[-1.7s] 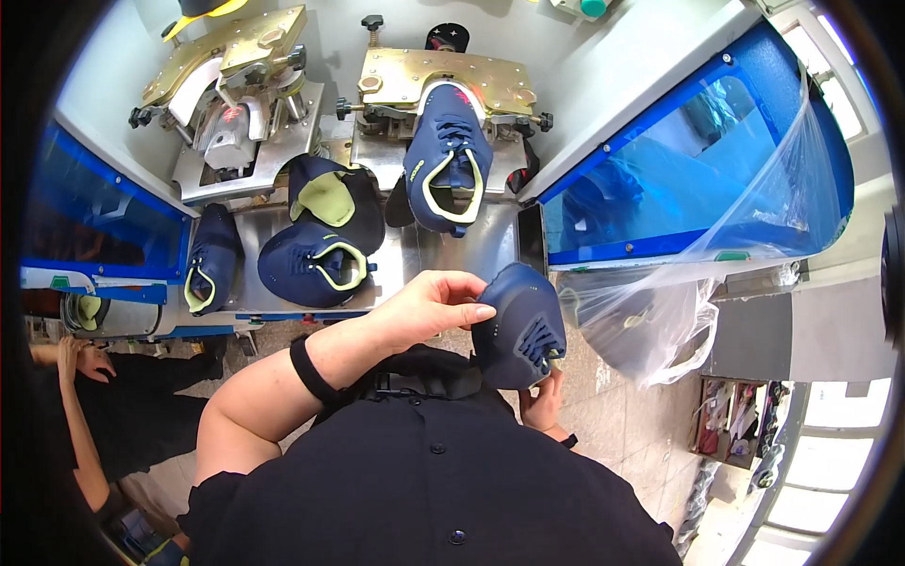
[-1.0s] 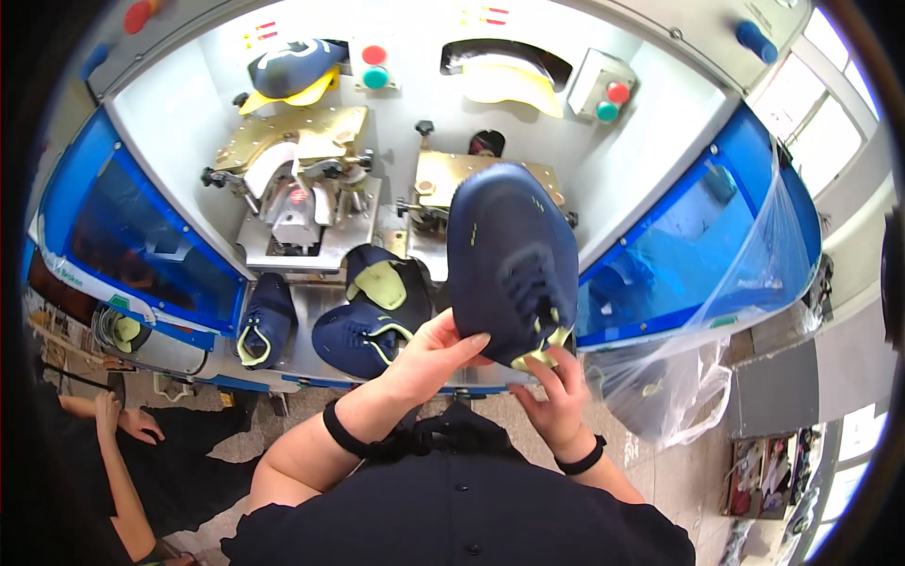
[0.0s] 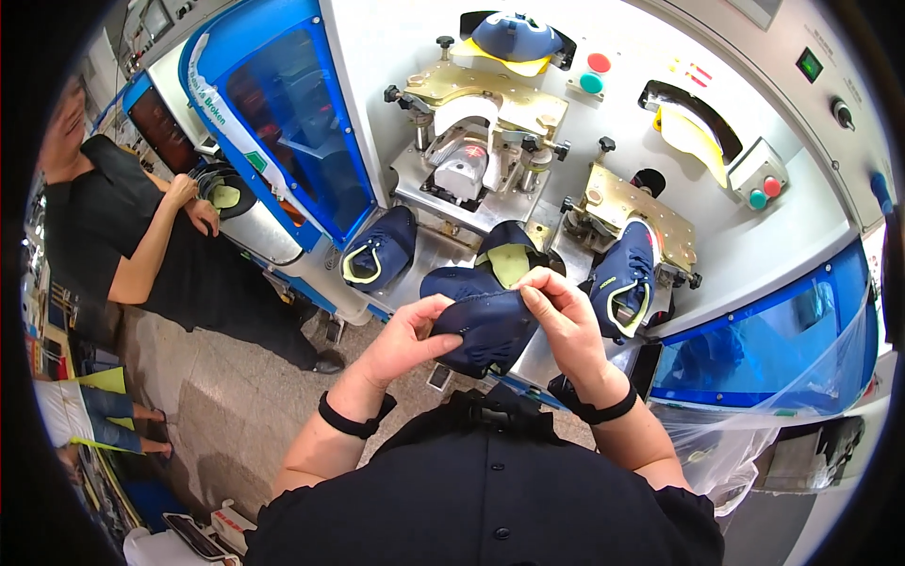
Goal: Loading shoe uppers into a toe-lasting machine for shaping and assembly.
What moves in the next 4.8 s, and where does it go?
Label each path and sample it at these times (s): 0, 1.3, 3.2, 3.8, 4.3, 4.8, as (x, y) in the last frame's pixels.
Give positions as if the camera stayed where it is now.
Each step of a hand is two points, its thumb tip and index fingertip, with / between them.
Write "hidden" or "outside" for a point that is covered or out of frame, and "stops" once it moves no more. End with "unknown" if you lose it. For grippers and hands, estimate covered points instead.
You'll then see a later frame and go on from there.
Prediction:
navy shoe upper with lime lining: (485, 330) (597, 311) (701, 130) stops
navy shoe upper with lime lining: (452, 284) (452, 284) (452, 284) (452, 284) (476, 309) (460, 269)
left hand: (459, 341)/(469, 318) (540, 386)/(556, 322) (472, 309)/(481, 308) (382, 355)/(384, 355) (382, 323)/(383, 324) (419, 255)/(420, 257)
right hand: (525, 292)/(517, 295) (668, 248)/(681, 258) (727, 220)/(734, 200) (529, 358)/(524, 345) (515, 356)/(519, 349) (546, 42)/(573, 26)

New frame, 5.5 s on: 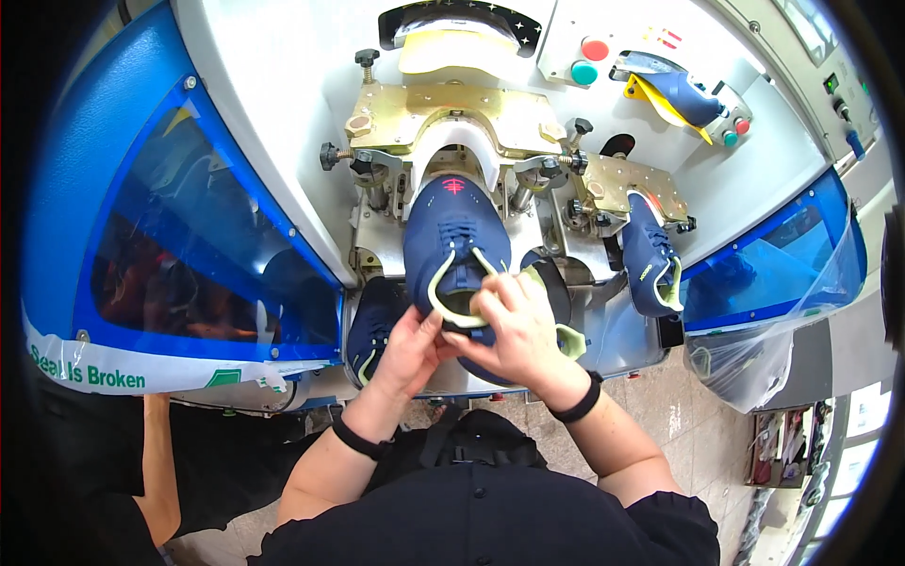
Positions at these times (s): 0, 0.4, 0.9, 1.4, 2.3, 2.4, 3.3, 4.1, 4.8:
navy shoe upper with lime lining: (544, 354) (544, 354) (544, 354) (544, 354) (544, 354) (544, 354) (513, 347) (511, 56) (472, 22)
left hand: (435, 308)/(448, 296) (424, 304)/(439, 298) (423, 309)/(436, 304) (427, 303)/(441, 300) (429, 302)/(440, 303) (429, 306)/(440, 308) (416, 309)/(431, 308) (421, 309)/(427, 316) (432, 307)/(432, 313)
right hand: (458, 336)/(480, 308) (433, 310)/(436, 246) (433, 316)/(438, 252) (438, 307)/(443, 246) (423, 284)/(452, 220) (421, 284)/(451, 218) (552, 356)/(560, 341) (547, 112)/(572, 98) (478, 90)/(510, 82)

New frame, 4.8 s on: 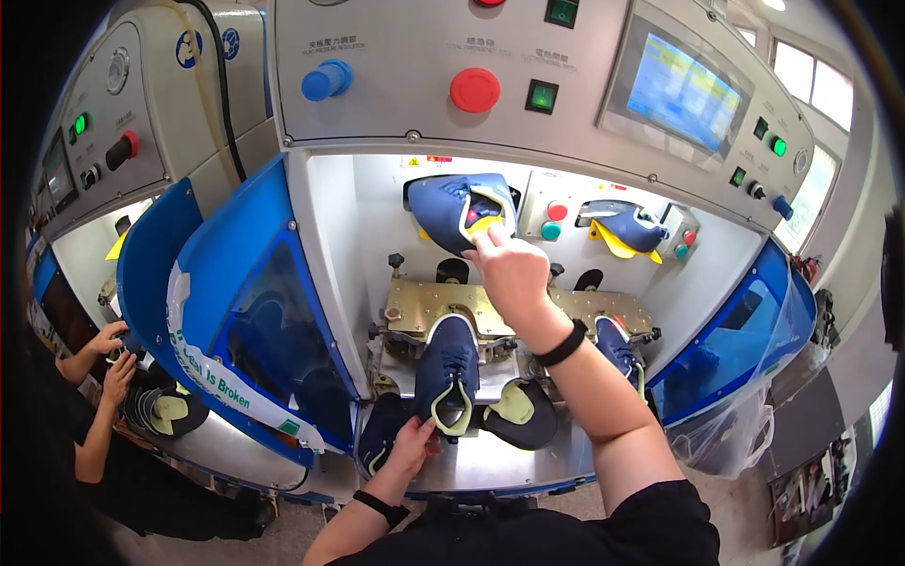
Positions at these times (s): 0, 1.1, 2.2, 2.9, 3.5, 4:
navy shoe upper with lime lining: (618, 352) (618, 352) (635, 437) (534, 522) outside outside
left hand: (432, 420)/(432, 425) (409, 413)/(420, 414) (621, 457)/(611, 433) (542, 541)/(533, 527) outside outside
right hand: (465, 258)/(486, 250) (508, 279)/(521, 255) (623, 494)/(626, 476) (568, 514)/(574, 468) outside outside

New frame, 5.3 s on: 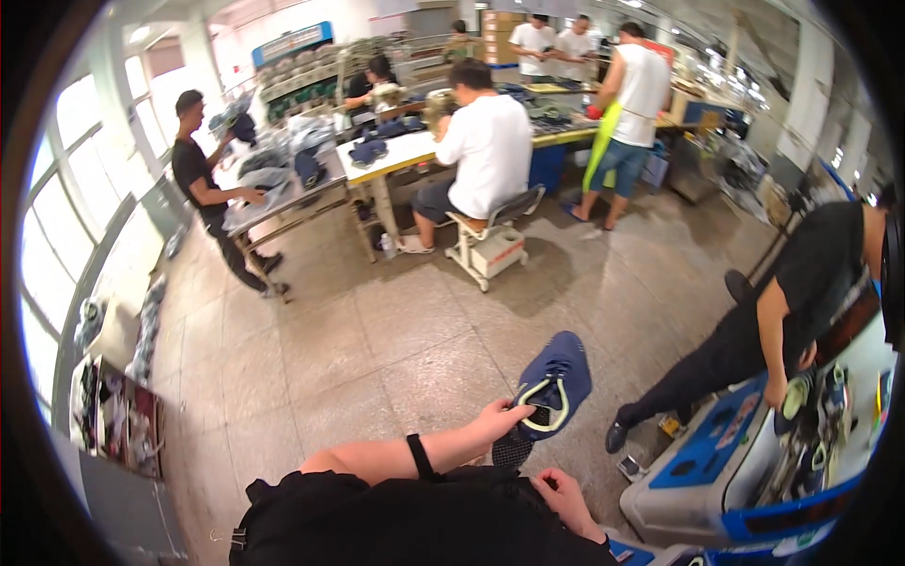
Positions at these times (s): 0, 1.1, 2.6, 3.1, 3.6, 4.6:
navy shoe upper with lime lining: (549, 389) (371, 275) (638, 423) (617, 392) (497, 288) (321, 168)
left hand: (532, 406)/(523, 408) (369, 303)/(377, 298) (592, 428)/(605, 394) (576, 414)/(586, 371) (468, 303)/(470, 288) (318, 189)/(310, 187)
right hand: (533, 479)/(535, 482) (419, 339)/(423, 345) (681, 435)/(689, 419) (655, 398)/(660, 384) (559, 341)/(563, 335) (331, 190)/(336, 193)

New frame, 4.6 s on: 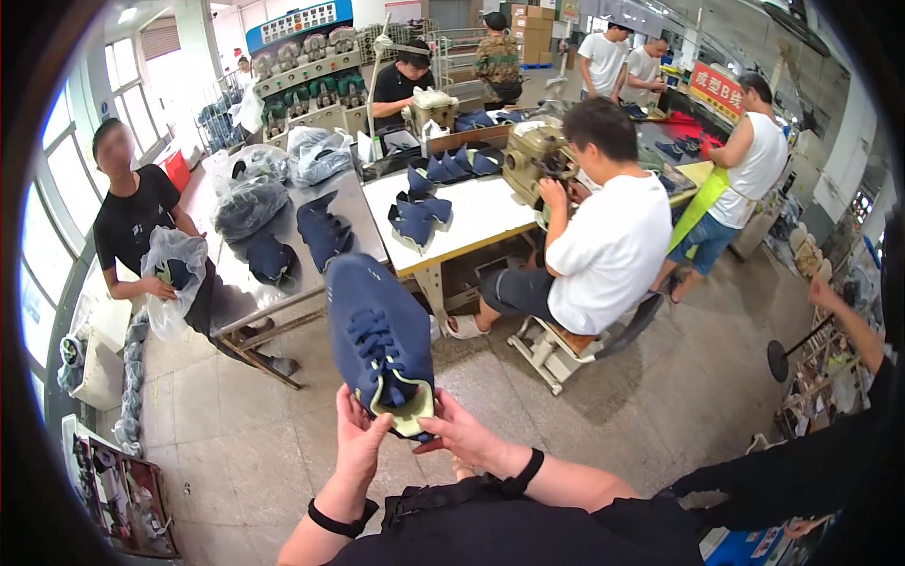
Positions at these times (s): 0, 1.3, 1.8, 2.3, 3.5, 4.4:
navy shoe upper with lime lining: (380, 344) (512, 67) (509, 113) stops
thin white thread: hidden hidden hidden hidden (401, 218) (351, 140)
left hand: (392, 415)/(358, 378) (349, 236)/(343, 243) (325, 212)/(328, 218) (366, 136)/(369, 142) (389, 197)/(435, 243) (353, 144)/(349, 148)
right hand: (421, 417)/(416, 391) (487, 54)/(485, 67) (492, 83)/(497, 96) (406, 208)/(402, 216) (399, 220)/(392, 230) (566, 403)/(565, 415)

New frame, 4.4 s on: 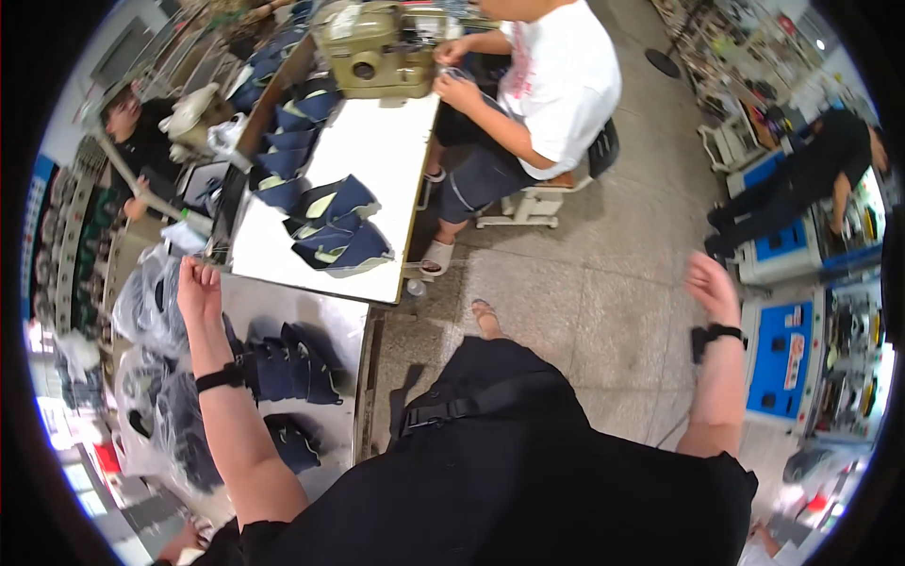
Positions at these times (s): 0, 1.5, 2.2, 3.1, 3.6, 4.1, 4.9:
thin white thread: (198, 265) (168, 77) (203, 73) (281, 93) outside hidden hidden
left hand: (187, 254)/(189, 265) (158, 104)/(169, 103) (194, 90)/(205, 85) (160, 216)/(172, 184) (194, 281)/(205, 256) (247, 254)/(268, 235) (322, 441)/(326, 441)
right hand: (696, 255)/(706, 266) (171, 25)/(171, 39) (204, 50)/(211, 51) (270, 103)/(279, 104) outside outside (413, 387)/(432, 398)

